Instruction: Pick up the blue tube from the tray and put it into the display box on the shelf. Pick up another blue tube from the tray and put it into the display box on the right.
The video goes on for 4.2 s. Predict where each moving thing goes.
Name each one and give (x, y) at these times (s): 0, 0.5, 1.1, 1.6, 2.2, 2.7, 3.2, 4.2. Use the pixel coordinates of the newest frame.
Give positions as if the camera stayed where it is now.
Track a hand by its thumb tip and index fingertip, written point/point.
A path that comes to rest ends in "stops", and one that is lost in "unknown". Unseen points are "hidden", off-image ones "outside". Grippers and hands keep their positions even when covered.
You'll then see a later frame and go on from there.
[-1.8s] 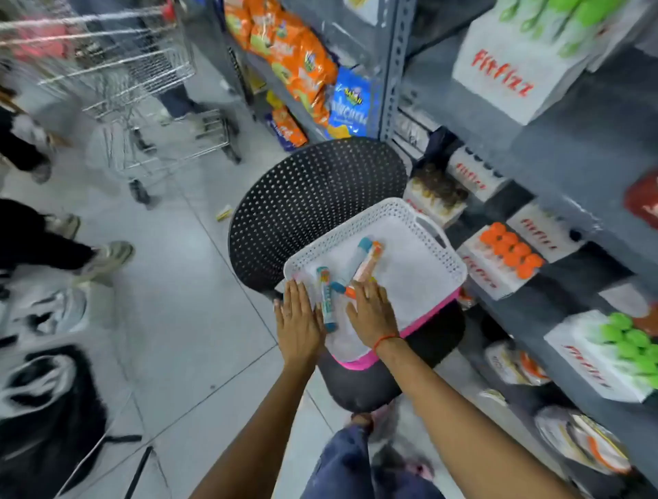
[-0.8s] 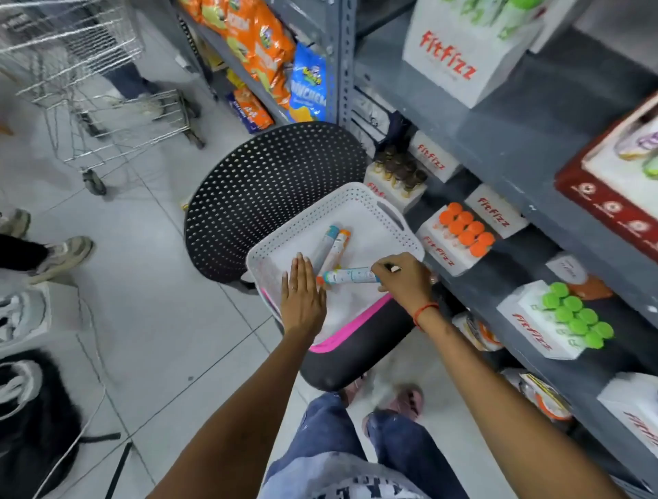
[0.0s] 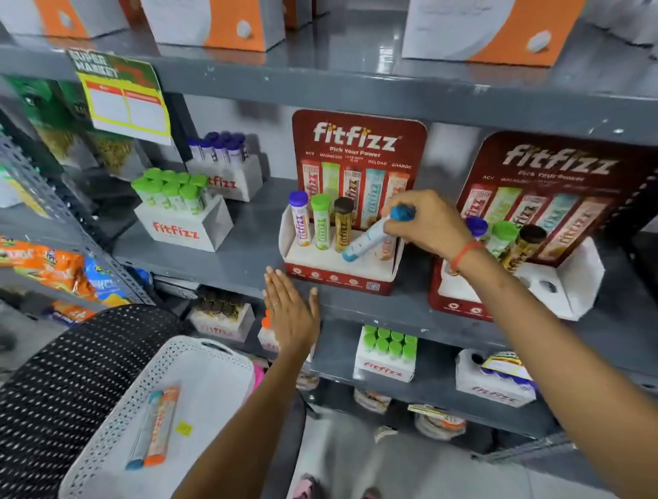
blue-capped tube: (374, 236) (365, 225) stops
blue-capped tube: (145, 429) (145, 429) (145, 429) (145, 429) (145, 429) (145, 429) (145, 429) (131, 443)
left hand: (312, 288)/(278, 273) (312, 290)/(274, 272) (314, 293)/(278, 271) (314, 293)/(278, 271) (314, 293)/(278, 272) (306, 293)/(271, 274) (149, 429)/(109, 433) (118, 498)/outside
right hand: (384, 226)/(382, 219) (358, 211)/(370, 206) (356, 216)/(363, 205) (357, 219)/(368, 202) (359, 219)/(368, 199) (335, 217)/(351, 190) (168, 395)/(164, 379) (139, 434)/(117, 438)

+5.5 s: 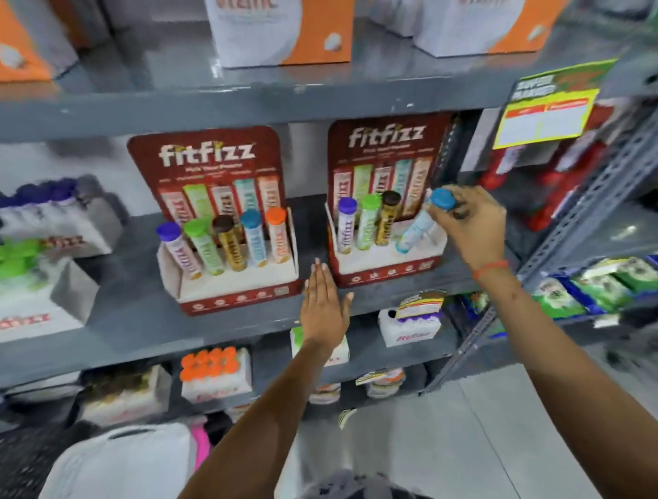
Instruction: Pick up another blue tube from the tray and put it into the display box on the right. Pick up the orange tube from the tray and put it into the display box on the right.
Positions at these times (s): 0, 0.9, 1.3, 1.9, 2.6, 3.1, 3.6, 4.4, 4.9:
blue-capped tube: (423, 222) (406, 216) stops
orange-capped tube: outside outside outside outside outside outside outside outside (220, 353)
left hand: (348, 292)/(321, 267) (349, 294)/(322, 271) (350, 294)/(322, 271) (350, 295)/(322, 272) (304, 324)/(284, 297) outside outside outside (225, 386)/(194, 362)
right hand: (431, 207)/(444, 192) (407, 204)/(414, 190) (405, 203)/(405, 191) (406, 208)/(404, 187) (305, 275)/(303, 246) outside/(105, 485) outside outside (240, 331)/(222, 313)

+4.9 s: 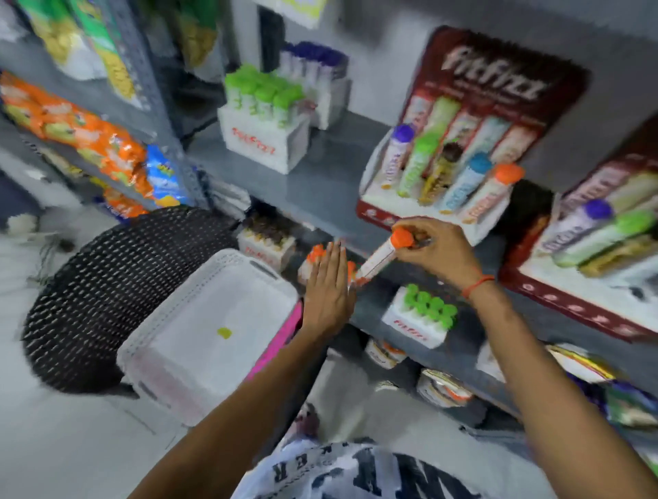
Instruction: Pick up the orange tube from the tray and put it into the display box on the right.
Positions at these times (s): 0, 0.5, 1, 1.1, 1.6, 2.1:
orange-capped tube: (379, 258) (646, 291) outside outside outside outside
left hand: (350, 287)/(340, 253) (516, 296)/(517, 255) (528, 312)/(483, 254) stops
right hand: (399, 253)/(394, 229) outside outside outside outside outside

